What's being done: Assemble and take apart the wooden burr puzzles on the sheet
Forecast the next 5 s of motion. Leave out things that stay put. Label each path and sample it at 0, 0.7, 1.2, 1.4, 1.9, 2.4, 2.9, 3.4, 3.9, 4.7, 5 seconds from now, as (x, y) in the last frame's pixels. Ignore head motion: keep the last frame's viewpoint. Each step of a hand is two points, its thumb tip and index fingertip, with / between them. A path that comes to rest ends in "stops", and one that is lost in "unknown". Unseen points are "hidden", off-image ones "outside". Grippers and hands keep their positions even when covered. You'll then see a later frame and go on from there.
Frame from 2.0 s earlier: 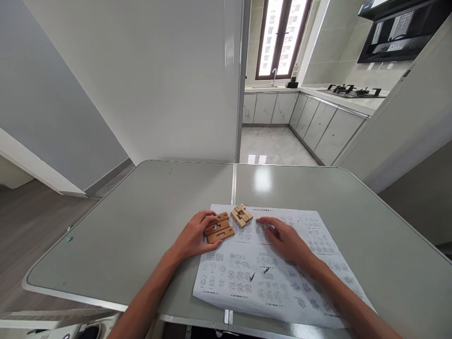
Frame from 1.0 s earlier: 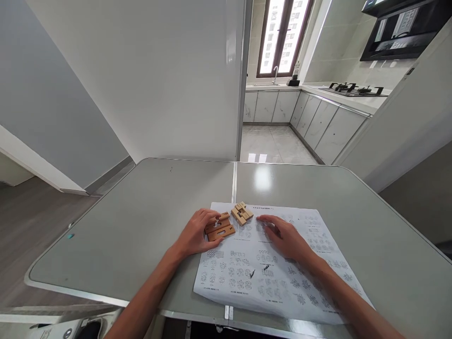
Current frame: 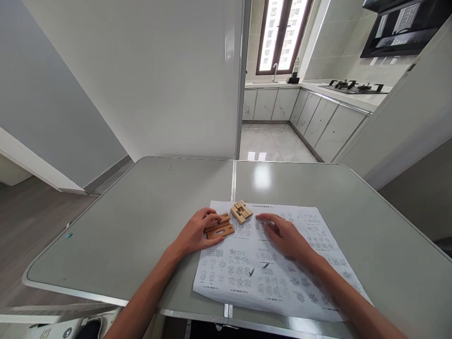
brown slotted wooden slat: (223, 218) (225, 220) (226, 220) (227, 221) (227, 222) (231, 225) (259, 230) (261, 229) (261, 230) (254, 213) (254, 213)
brown slotted wooden slat: (220, 225) (223, 225) (224, 224) (225, 225) (225, 227) (233, 229) (260, 235) (262, 233) (268, 234) (260, 239) (260, 240)
brown slotted wooden slat: (221, 231) (221, 231) (221, 229) (222, 229) (222, 231) (231, 234) (261, 238) (265, 236) (269, 239) (254, 241) (254, 241)
left hand: (221, 238)/(223, 221) (222, 235)/(222, 227) (222, 233)/(223, 226) (223, 233)/(224, 227) (222, 235)/(224, 229) (226, 236)/(232, 232) (258, 243)/(263, 235) (268, 238)/(267, 233) (270, 243)/(270, 239) (249, 211)/(250, 220) (249, 210)/(253, 220)
right hand: (267, 226)/(258, 218) (267, 227)/(259, 219) (268, 227)/(258, 218) (268, 227)/(259, 219) (267, 227)/(259, 219) (267, 227)/(259, 219) (267, 221)/(261, 221) (266, 221)/(265, 229) (269, 232)/(266, 233) (267, 235)/(262, 237) (266, 237)/(262, 236)

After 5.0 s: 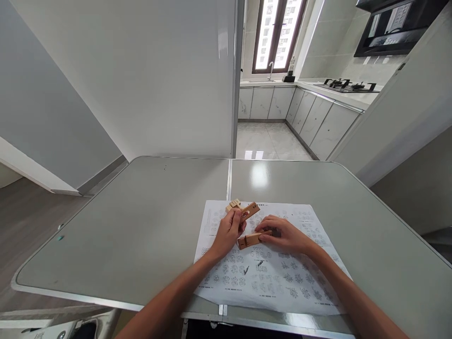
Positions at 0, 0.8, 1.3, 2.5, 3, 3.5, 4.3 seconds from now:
brown slotted wooden slat: (248, 212) (248, 212) (248, 212) (235, 202) (239, 205) (239, 204) (245, 207)
brown slotted wooden slat: (254, 238) (259, 242) (257, 239) (254, 235) (254, 235) (260, 233) (257, 218)
left hand: (242, 209)/(247, 219) (242, 209)/(246, 219) (241, 209)/(245, 221) (231, 203)/(236, 208) (234, 205)/(240, 208) (234, 205)/(240, 208) (242, 211)/(247, 208)
right hand: (260, 235)/(256, 234) (261, 244)/(260, 235) (259, 237)/(256, 233) (258, 227)/(257, 233) (259, 226)/(258, 227) (259, 241)/(258, 233) (263, 221)/(266, 230)

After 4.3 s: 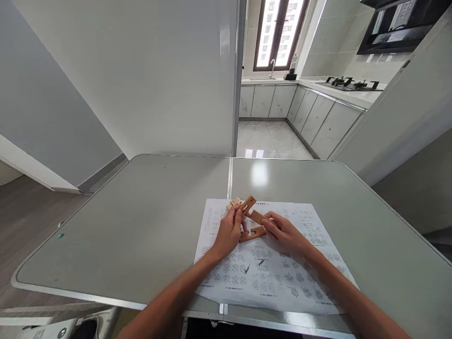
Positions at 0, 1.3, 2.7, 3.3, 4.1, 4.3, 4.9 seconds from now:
brown slotted wooden slat: (246, 206) (254, 209) (250, 207) (249, 209) (250, 211) (250, 211) (255, 217)
left hand: (243, 210)/(248, 207) (248, 223)/(255, 207) (249, 219)/(253, 201) (251, 224)/(252, 205) (253, 226)/(253, 206) (252, 226)/(254, 206) (252, 227)/(260, 211)
right hand: (264, 220)/(267, 229) (261, 222)/(261, 229) (259, 227)/(261, 234) (260, 228)/(264, 239) stops

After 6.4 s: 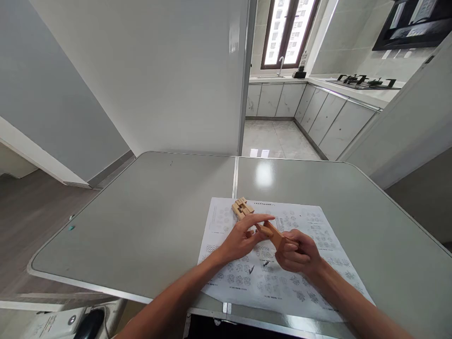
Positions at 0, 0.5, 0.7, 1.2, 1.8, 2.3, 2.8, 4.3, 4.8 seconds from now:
brown slotted wooden slat: (266, 225) (267, 225) (256, 211) (248, 211) (249, 211) (248, 210) (255, 221) (261, 234) (255, 243)
brown slotted wooden slat: (275, 235) (275, 237) (266, 226) (252, 224) (252, 224) (248, 224) (257, 232) (258, 244) (251, 248)
brown slotted wooden slat: (258, 235) (258, 235) (258, 235) (251, 237) (261, 234) (266, 212) (270, 216) (254, 234) (246, 240)
left hand: (270, 232)/(276, 220) (259, 219)/(268, 222) (249, 209)/(259, 214) (240, 202)/(252, 209) (242, 203)/(253, 210) (242, 202)/(250, 214) (254, 211)/(257, 223) (256, 215)/(260, 228) (255, 219)/(259, 231)
right hand: (284, 231)/(292, 249) (277, 228)/(279, 255) (279, 224)/(272, 247) (260, 235)/(259, 229) (259, 239)/(259, 233) (274, 213)/(272, 221) (277, 218)/(266, 220) (266, 229)/(263, 229) (260, 241)/(254, 248)

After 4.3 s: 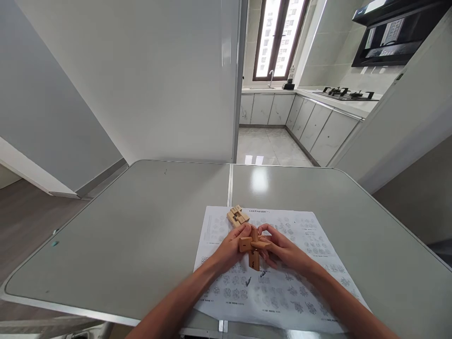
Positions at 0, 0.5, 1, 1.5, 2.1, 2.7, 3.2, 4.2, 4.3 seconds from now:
brown slotted wooden slat: (257, 245) (252, 255) (257, 239) (292, 205) (306, 208) stops
brown slotted wooden slat: (254, 255) (247, 260) (257, 250) (292, 205) (306, 205) (307, 209) stops
brown slotted wooden slat: (250, 245) (242, 251) (250, 238) (292, 205) (306, 207) stops
pale notched wooden block: (238, 218) (238, 218) (238, 218) (238, 218) (238, 218) (241, 218) (242, 220) (252, 233) (252, 233)
pale notched wooden block: (242, 214) (242, 214) (242, 214) (242, 214) (242, 214) (242, 214) (242, 214) (262, 229) (263, 226)
left hand: (251, 225)/(256, 238) (251, 229)/(255, 241) (247, 221)/(256, 226) (254, 225)/(259, 230) (257, 229)/(260, 231) (245, 228)/(243, 212) (245, 225)/(237, 204) (251, 235)/(244, 209) (252, 236)/(245, 210)
right hand: (262, 239)/(259, 239) (256, 252)/(251, 259) (266, 244)/(268, 259) (289, 210)/(289, 213) (302, 207)/(303, 211) (280, 214)/(284, 223) (262, 230)/(264, 234) (263, 231)/(264, 237) (265, 228)/(263, 232)

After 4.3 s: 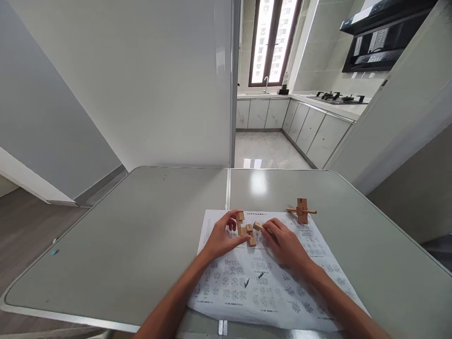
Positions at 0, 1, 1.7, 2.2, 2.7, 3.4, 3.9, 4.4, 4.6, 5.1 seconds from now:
pale notched wooden block: (240, 223) (245, 232) (244, 235) (244, 233) (239, 232) (240, 229) (238, 235) (245, 228) (247, 231) (251, 238)
pale notched wooden block: (259, 228) (252, 234) (252, 234) (253, 234) (258, 226) (255, 229) (252, 244) (256, 238) (257, 229) (261, 232)
left hand: (250, 238)/(243, 213) (259, 253)/(254, 225) (259, 253)/(254, 228) (260, 251)/(253, 228) (247, 244)/(241, 222) (255, 246)/(245, 228) (255, 244)/(242, 227) (251, 229)/(248, 229) (256, 235)/(247, 234) (260, 248)/(257, 226)
right hand: (263, 230)/(261, 234) (260, 238)/(256, 234) (261, 236)/(256, 234) (264, 238)/(259, 233) (268, 231)/(265, 226) (266, 231)/(260, 226) (259, 243)/(252, 246) (264, 236)/(255, 237) (266, 229)/(256, 229) (268, 231)/(259, 230)

